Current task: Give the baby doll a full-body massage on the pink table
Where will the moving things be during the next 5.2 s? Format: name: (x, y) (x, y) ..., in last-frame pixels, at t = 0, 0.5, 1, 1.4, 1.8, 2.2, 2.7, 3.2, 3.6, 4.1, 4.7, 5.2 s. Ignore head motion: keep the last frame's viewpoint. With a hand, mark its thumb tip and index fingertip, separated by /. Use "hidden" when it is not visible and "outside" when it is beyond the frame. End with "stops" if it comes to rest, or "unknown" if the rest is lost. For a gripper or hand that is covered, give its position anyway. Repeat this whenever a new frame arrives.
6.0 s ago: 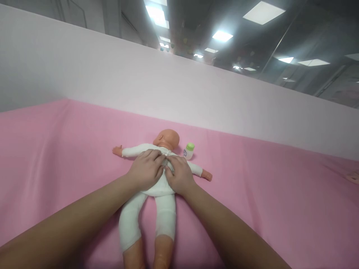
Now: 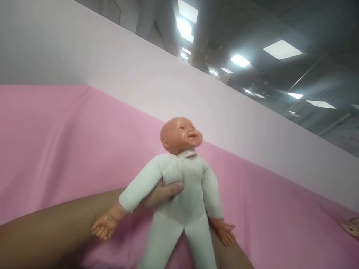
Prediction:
baby doll in white outfit: hidden (171, 178) (164, 172) (162, 172) stops

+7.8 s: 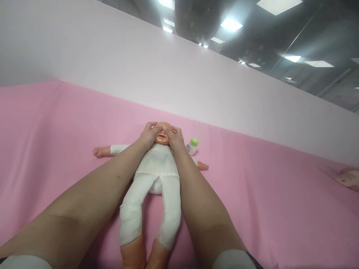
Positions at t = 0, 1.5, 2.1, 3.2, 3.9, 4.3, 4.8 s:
left hand: (161, 129)/(157, 125) (161, 141)/(158, 137) (157, 134)/(157, 133) (155, 130)/(158, 135) (160, 136)/(158, 135) (157, 133)/(158, 135) (160, 136)/(157, 134)
right hand: (164, 130)/(171, 128) (161, 141)/(168, 136) (169, 137)/(170, 134) (173, 136)/(169, 137) (167, 137)/(168, 140) stops

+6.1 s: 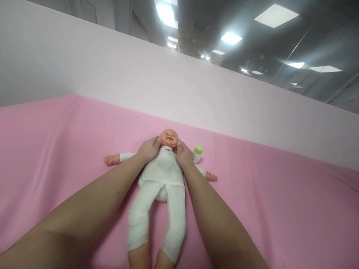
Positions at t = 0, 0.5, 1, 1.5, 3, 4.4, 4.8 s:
left hand: (160, 140)/(163, 142) (167, 145)/(163, 142) (162, 141)/(163, 141) (167, 145)/(163, 142) (167, 148)/(163, 145) (192, 138)/(191, 146) (194, 142)/(195, 148)
right hand: (179, 143)/(176, 140) (169, 146)/(175, 142) (179, 143)/(176, 141) (169, 145)/(173, 142) (167, 149)/(176, 148) (194, 157)/(196, 145) (194, 158)/(193, 145)

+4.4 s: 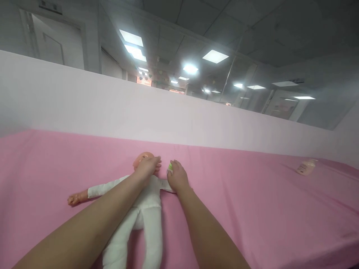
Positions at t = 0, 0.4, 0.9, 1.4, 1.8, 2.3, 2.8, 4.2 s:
left hand: (163, 156)/(163, 164) (166, 159)/(168, 164) (137, 165)/(146, 169) (115, 162)/(134, 163) (126, 164)/(146, 165) (108, 161)/(131, 160) (124, 164)/(148, 164) (130, 168)/(132, 170)
right hand: (170, 174)/(170, 161) (169, 174)/(168, 162) (153, 178)/(155, 161) (112, 217)/(118, 185) (114, 219)/(121, 179) (107, 230)/(111, 193) (121, 213)/(125, 178) (120, 215)/(115, 202)

